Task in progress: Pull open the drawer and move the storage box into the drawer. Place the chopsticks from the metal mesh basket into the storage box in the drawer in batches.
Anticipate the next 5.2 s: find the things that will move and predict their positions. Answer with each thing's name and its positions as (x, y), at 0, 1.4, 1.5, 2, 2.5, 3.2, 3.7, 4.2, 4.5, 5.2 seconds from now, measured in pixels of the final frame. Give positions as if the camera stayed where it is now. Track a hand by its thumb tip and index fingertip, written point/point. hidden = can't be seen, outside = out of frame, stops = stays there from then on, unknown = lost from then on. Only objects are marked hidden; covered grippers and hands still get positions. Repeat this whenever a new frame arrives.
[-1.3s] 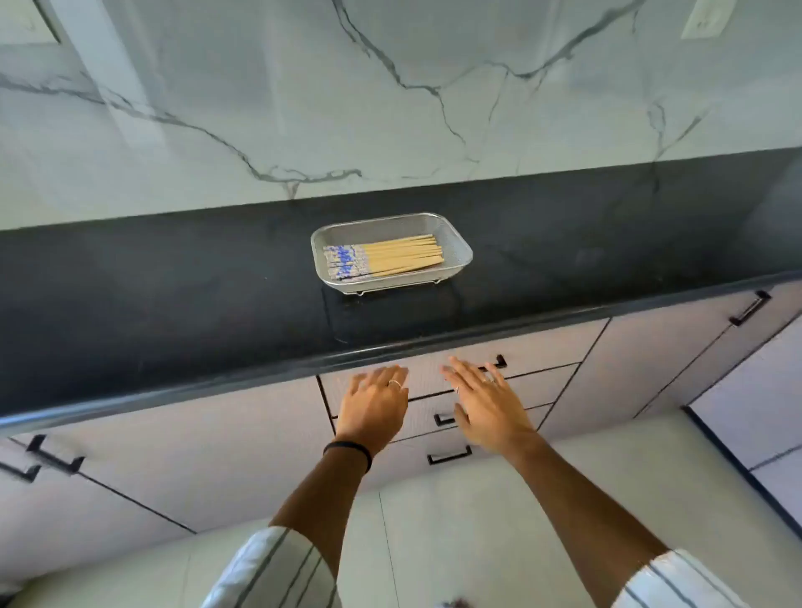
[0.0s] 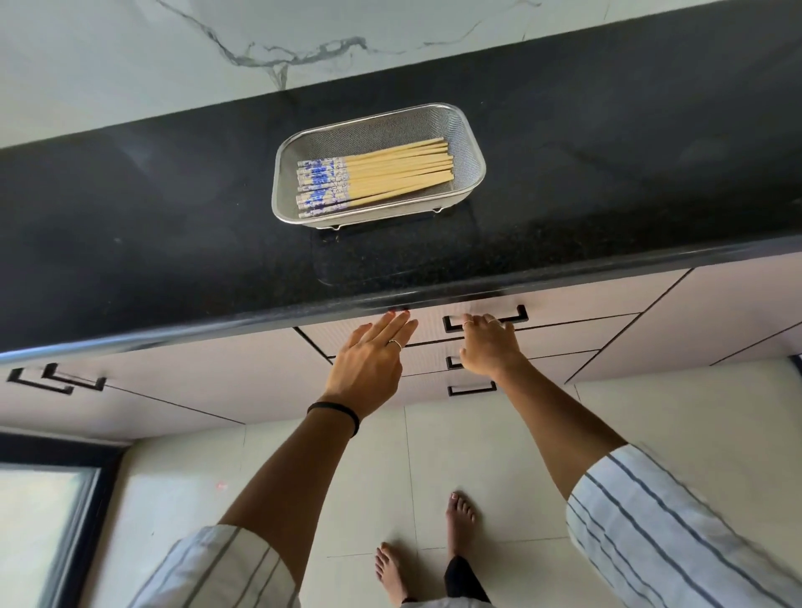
wide kitchen drawer with black handle: (482, 318) (524, 439) (526, 455) (538, 496) (503, 474) stops
white slotted plastic storage box: hidden (377, 478) (377, 478) (377, 478) (377, 478) (371, 441) (373, 445) (378, 436) stops
left hand: (396, 346)/(412, 310) outside/(420, 569) outside outside outside/(366, 596) (288, 550)/(292, 480) (286, 443)/(296, 383) (293, 267)/(276, 205) (309, 231)/(275, 175) (311, 238)/(293, 194)
right hand: (465, 348)/(464, 316) (481, 599)/(484, 599) outside outside outside/(407, 571) (352, 528)/(348, 499) (355, 444)/(361, 444) (363, 263)/(358, 264) (372, 227)/(368, 225) (373, 212)/(374, 185)

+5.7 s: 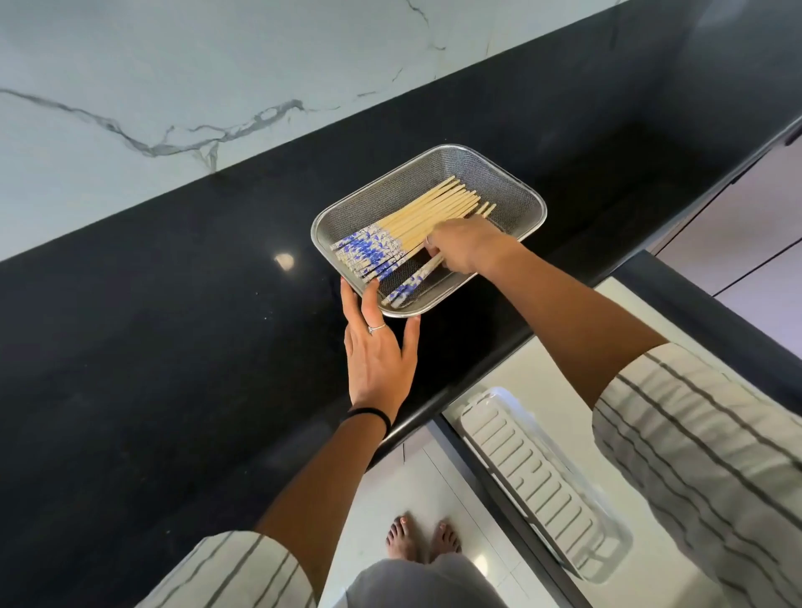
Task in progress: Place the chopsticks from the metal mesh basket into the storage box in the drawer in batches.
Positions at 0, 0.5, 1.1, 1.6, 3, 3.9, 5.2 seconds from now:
bunch of blue-patterned wooden chopsticks: (439, 258) (489, 222) (551, 481) (528, 473) (516, 484) (520, 488) (521, 494)
right hand: (452, 256)/(440, 253) (499, 237)/(480, 233) (549, 486)/(542, 490) (526, 476)/(518, 481) (537, 484)/(528, 478) (533, 493)/(529, 501) (440, 258)/(415, 230)

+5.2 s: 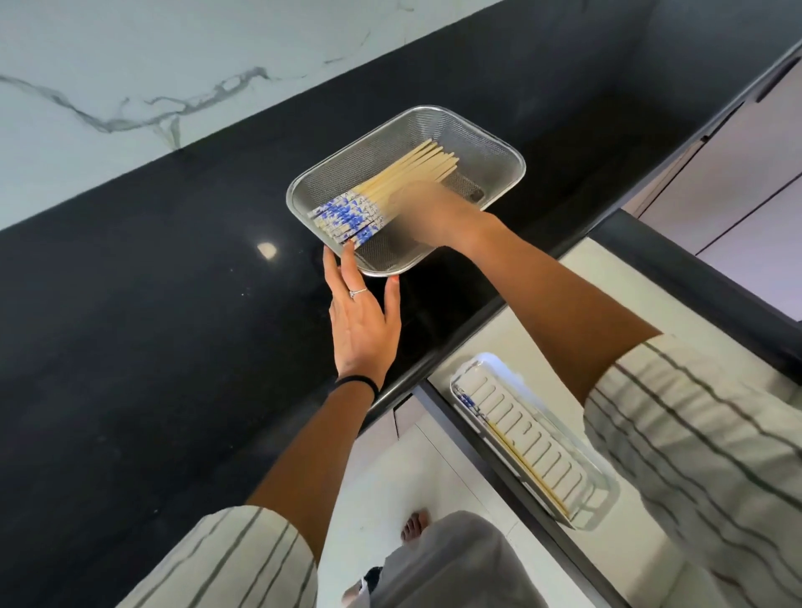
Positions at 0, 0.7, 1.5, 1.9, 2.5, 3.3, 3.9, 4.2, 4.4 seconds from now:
bunch of blue-patterned wooden chopsticks: hidden (417, 206) (410, 205) (409, 194) (405, 166) (554, 421) (517, 442) stops
right hand: (418, 223)/(392, 196) (418, 212)/(407, 211) (414, 202)/(394, 198) (417, 194)/(383, 183) (433, 165)/(404, 164) (538, 423)/(538, 430) (505, 422)/(504, 424) (520, 426)/(515, 420) (516, 422)/(512, 420)

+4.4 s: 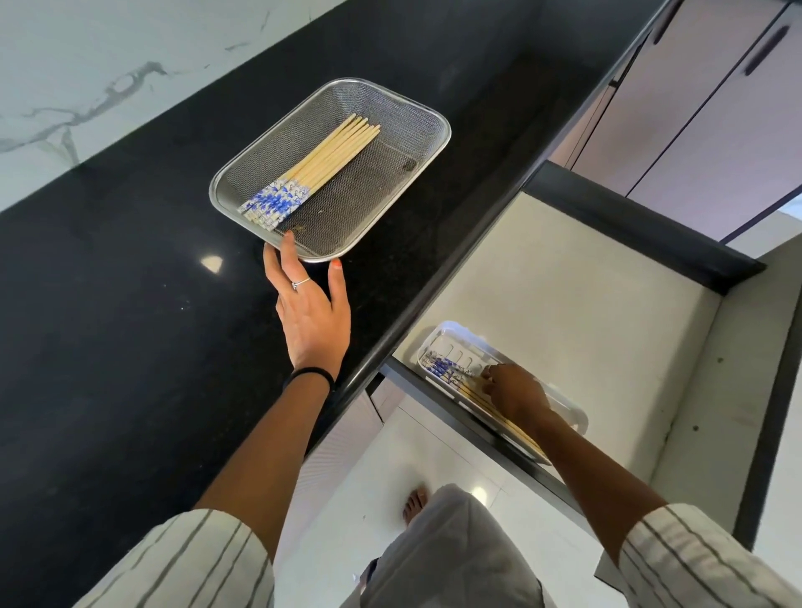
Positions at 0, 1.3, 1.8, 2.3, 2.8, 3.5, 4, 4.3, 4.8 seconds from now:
right hand: (486, 381)/(482, 379) (490, 376)/(485, 365) (491, 389)/(480, 376) (493, 383)/(480, 370) (484, 379)/(473, 369) (475, 391)/(474, 371) (471, 395)/(473, 369) (484, 392)/(475, 376) (484, 384)/(475, 384)

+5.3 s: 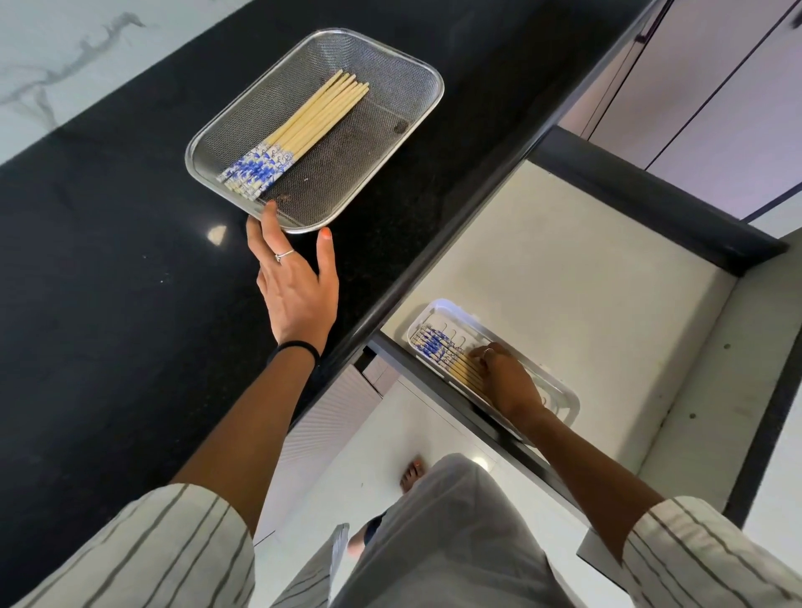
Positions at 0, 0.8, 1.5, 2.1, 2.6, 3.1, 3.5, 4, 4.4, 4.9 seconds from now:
bunch of blue-patterned wooden chopsticks: hidden hidden hidden hidden (316, 149) (324, 105) (448, 183) (501, 361) (497, 370) (495, 368)
right hand: (481, 363)/(469, 355) (480, 362)/(469, 354) (476, 306)/(472, 298) (333, 153)/(307, 105) (337, 164)/(306, 146) (356, 122)/(313, 99) (424, 187)/(423, 190) (504, 372)/(497, 371) (481, 357)/(476, 354) (481, 360)/(476, 350)

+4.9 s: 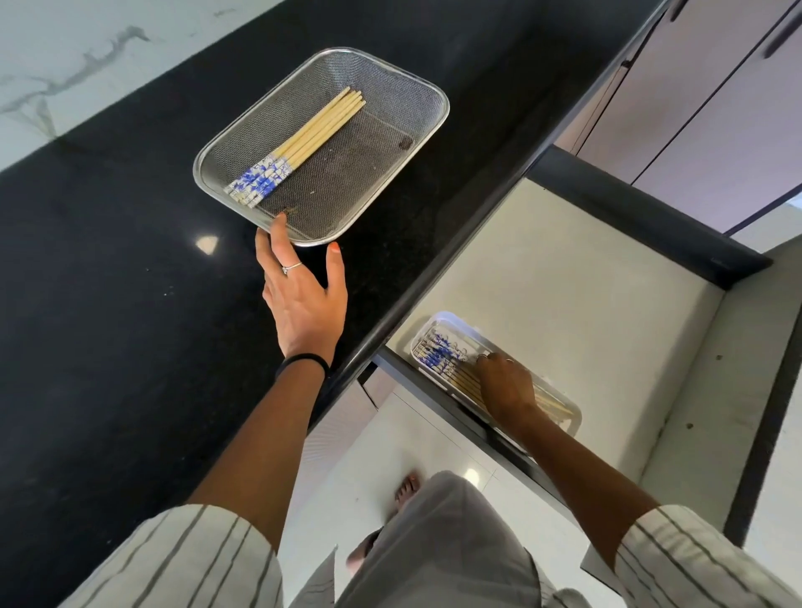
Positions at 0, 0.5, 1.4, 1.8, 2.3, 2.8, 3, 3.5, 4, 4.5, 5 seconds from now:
left hand: (334, 247)/(284, 220) (332, 247)/(284, 219) (333, 247)/(283, 219) (332, 247)/(284, 218) (332, 246)/(283, 218) (331, 246)/(282, 217) (332, 246)/(282, 218) (335, 245)/(279, 216) (337, 246)/(259, 214) stops
right hand: (483, 372)/(477, 362) (482, 381)/(482, 364) (486, 383)/(481, 349) (496, 407)/(489, 369) (498, 389)/(488, 368) (484, 404)/(472, 388) (486, 401)/(474, 390) (490, 336)/(468, 335) (321, 163)/(304, 131) (334, 161)/(296, 134) (344, 176)/(313, 160)

